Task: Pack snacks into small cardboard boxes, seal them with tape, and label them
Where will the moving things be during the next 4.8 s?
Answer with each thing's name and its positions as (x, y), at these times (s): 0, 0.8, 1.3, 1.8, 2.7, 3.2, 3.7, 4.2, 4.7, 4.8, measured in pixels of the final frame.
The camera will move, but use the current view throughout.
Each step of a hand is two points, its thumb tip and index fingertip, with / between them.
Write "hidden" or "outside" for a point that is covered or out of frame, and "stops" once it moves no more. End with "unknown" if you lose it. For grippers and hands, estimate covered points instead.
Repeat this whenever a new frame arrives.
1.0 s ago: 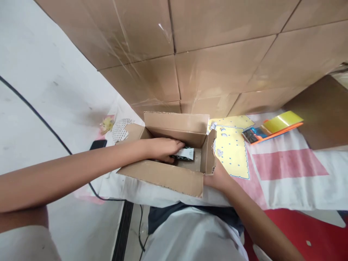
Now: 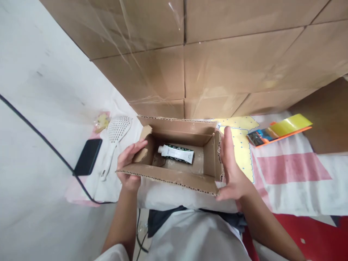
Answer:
small cardboard box: (175, 157) (176, 152) (177, 154) (175, 150) (171, 143) stops
orange tape dispenser with yellow roll: (279, 130) (279, 130) (279, 130) (276, 128) (276, 133) (292, 133) (288, 135) (298, 133) (293, 133) (290, 133)
left hand: (131, 183)/(135, 146) (175, 168)/(176, 147) (177, 170)/(174, 149) (176, 165)/(174, 146) (266, 146)/(264, 149) (271, 153)/(264, 162) (270, 156)/(266, 162) (268, 156)/(261, 165) (259, 156)/(251, 167) (259, 156)/(251, 167)
right hand: (214, 196)/(227, 127) (211, 157)/(201, 143) (214, 188)/(219, 146) (307, 122)/(293, 124) (320, 126)/(274, 126) (342, 121)/(302, 130) outside/(301, 124) outside/(314, 138) (341, 123)/(311, 139) (339, 123)/(308, 136)

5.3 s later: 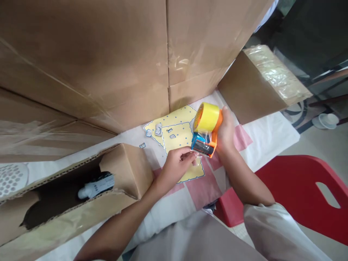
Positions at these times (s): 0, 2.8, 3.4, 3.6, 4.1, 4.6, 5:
small cardboard box: (75, 199) (75, 199) (75, 199) (75, 199) (70, 206) stops
orange tape dispenser with yellow roll: (207, 128) (208, 122) stops
left hand: (197, 153)/(197, 162) (209, 231)/(155, 136) outside/(73, 234) outside outside/(31, 208) outside/(26, 211) outside
right hand: (229, 107)/(207, 115) (221, 153)/(210, 136) unknown

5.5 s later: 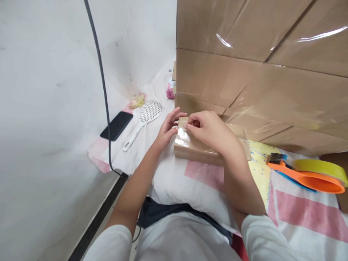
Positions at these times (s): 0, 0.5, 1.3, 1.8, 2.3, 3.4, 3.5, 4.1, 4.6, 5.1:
small cardboard box: (209, 141) (212, 138) (213, 140) (206, 135) (188, 127) (189, 129) (189, 129) (191, 131) (191, 131) (197, 127)
small blue and white sticker: hidden hidden hidden (221, 163) (221, 163) (221, 163) (221, 163) (214, 153) (212, 153) (210, 146)
left hand: (180, 129)/(179, 108) (179, 144)/(184, 140) (190, 151)/(193, 146) (177, 138)/(184, 135) (163, 133)/(158, 126) (164, 132)/(156, 126) (165, 132)/(156, 125) (169, 135)/(161, 130) (170, 135)/(159, 130) (173, 135)/(167, 131)
right hand: (189, 126)/(193, 134) (189, 126)/(191, 130) (190, 117)/(192, 112) (267, 159)/(261, 159) (253, 157)/(246, 153) (246, 138)/(239, 138) (247, 138)/(241, 139) (229, 152)/(228, 151) (226, 150)/(225, 151) (224, 154)/(216, 145)

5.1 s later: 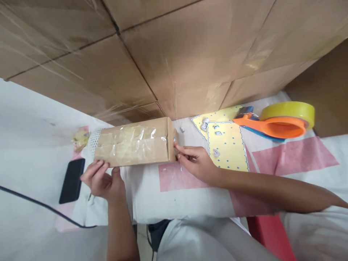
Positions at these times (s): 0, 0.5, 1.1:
right hand: (179, 155)/(170, 146) (183, 153)/(173, 140) (186, 151)/(173, 144)

